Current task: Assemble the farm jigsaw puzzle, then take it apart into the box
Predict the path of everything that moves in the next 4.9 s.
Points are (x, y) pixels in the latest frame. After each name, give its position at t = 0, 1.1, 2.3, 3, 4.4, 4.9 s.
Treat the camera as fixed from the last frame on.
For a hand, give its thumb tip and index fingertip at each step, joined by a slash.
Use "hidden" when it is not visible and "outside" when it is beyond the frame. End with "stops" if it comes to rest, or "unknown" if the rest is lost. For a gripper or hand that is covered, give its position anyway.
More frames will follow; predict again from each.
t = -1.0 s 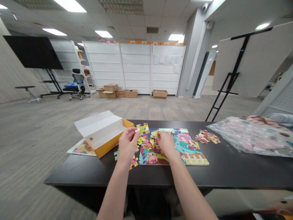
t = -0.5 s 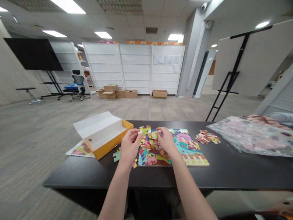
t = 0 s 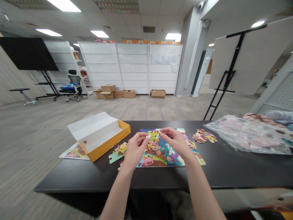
multicolored puzzle piece: (162, 134) (184, 136) (183, 137) (182, 136) (180, 132) (180, 132)
left hand: (150, 138)/(148, 137) (154, 138)/(152, 136) (156, 141)/(157, 141) (157, 143)/(158, 143) (143, 166)/(144, 165) (120, 158)/(122, 154)
right hand: (160, 135)/(160, 133) (186, 135)/(187, 136) (183, 134)/(183, 135) (184, 136)/(181, 134) unknown

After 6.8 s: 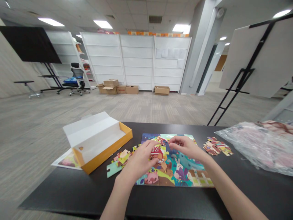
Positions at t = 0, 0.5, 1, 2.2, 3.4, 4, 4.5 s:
yellow-green puzzle piece: (157, 141) (156, 141) (155, 142) (145, 141) stops
red barn puzzle piece: (163, 149) (162, 142) (172, 141) (164, 143) stops
left hand: (155, 157)/(159, 144) (155, 156)/(159, 140) (166, 160)/(164, 149) (169, 162)/(165, 151) (169, 162)/(166, 152) (152, 153)/(151, 145) (150, 163)/(153, 151)
right hand: (170, 144)/(169, 146) (166, 151)/(164, 146) (178, 139)/(179, 138) (171, 150)/(170, 145) (171, 147)/(163, 143) (171, 147)/(163, 144) (173, 142)/(169, 142)

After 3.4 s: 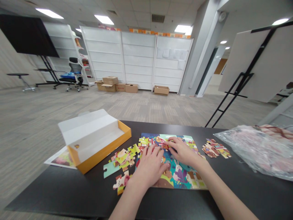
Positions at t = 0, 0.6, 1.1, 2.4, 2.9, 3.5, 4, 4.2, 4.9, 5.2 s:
yellow-green puzzle piece: (144, 142) (144, 142) (144, 142) (144, 142) (144, 142) (144, 142) (145, 142) (149, 140) (187, 160) (187, 160)
red barn puzzle piece: hidden (152, 154) (153, 155) (157, 151) (157, 150) (132, 140) (132, 141) (133, 140) (138, 142) (143, 143)
left hand: (169, 164)/(166, 153) (151, 153)/(151, 145) (149, 164)/(152, 152) (151, 160)/(155, 140) (151, 160)/(155, 140) (128, 148)/(129, 132) (129, 149)/(131, 134) (130, 148)/(131, 133) (135, 149)/(136, 134) (141, 151)/(139, 135)
right hand: (170, 148)/(163, 143) (170, 148)/(163, 144) (173, 143)/(169, 143) (163, 153)/(160, 152) (163, 152)/(161, 151) (161, 140)/(160, 141) (147, 147)/(146, 142) (153, 143)/(151, 139) (194, 165)/(190, 162) (177, 148)/(175, 146)

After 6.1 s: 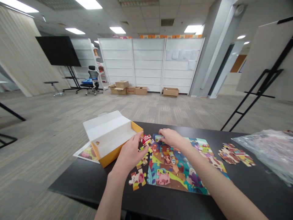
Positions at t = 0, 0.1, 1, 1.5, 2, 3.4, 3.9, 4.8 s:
red barn puzzle piece: (146, 139) (146, 139) (158, 141) (159, 140) (156, 141) stops
left hand: (146, 145)/(143, 132) (146, 145)/(142, 131) (156, 147)/(158, 138) (155, 146)/(159, 143) (148, 144)/(152, 140) (168, 164)/(171, 150) (168, 159)/(173, 149) (176, 162)/(177, 149)
right hand: (161, 139)/(160, 136) (161, 140)/(160, 137) (165, 142)/(158, 139) (164, 142)/(156, 140) (161, 144)/(156, 140) (169, 138)/(165, 131) (171, 157)/(167, 151) (181, 146)/(185, 148)

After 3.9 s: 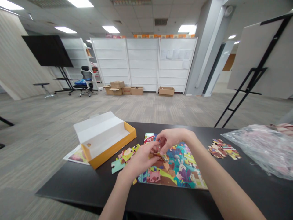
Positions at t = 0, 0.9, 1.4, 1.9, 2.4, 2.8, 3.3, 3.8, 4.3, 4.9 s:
left hand: (158, 157)/(163, 147) (167, 159)/(168, 147) (170, 159)/(174, 149) (170, 159)/(171, 154) (169, 156)/(171, 152) (170, 157)/(172, 151) (170, 156)/(172, 152) (130, 152)/(132, 150) (128, 181)/(128, 171) (122, 186)/(123, 174)
right hand: (161, 155)/(158, 149) (172, 144)/(176, 146) (176, 149)/(181, 154) (175, 150)/(180, 155) (174, 150)/(174, 151) (175, 152)/(174, 152) (175, 153)/(174, 153) (173, 151)/(174, 152) (174, 150)/(174, 152) (175, 149)/(175, 151)

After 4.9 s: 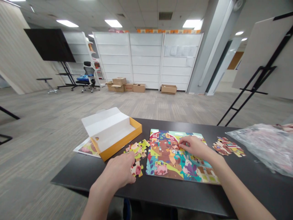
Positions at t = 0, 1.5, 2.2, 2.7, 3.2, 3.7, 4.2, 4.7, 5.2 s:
yellow-green puzzle piece: hidden (197, 154) (197, 151) (197, 149) (241, 167) (244, 173) stops
pink and yellow puzzle piece: (136, 169) (168, 145) (165, 144) (166, 144) (173, 147) (175, 147) (177, 147) hidden hidden
left hand: (131, 177)/(131, 166) (167, 146)/(168, 136) (161, 145)/(164, 135) (164, 145)/(167, 135) (176, 154)/(176, 137) (176, 152)/(177, 136) (172, 152)/(180, 143) (172, 154)/(176, 151) (173, 155)/(176, 151)
right hand: (180, 144)/(180, 147) (199, 162)/(194, 150) (199, 161)/(195, 151) (196, 156)/(194, 147) (235, 167)/(237, 165) (213, 144)/(212, 142) (189, 144)/(189, 143) (188, 145)/(189, 145) (188, 147)/(189, 148)

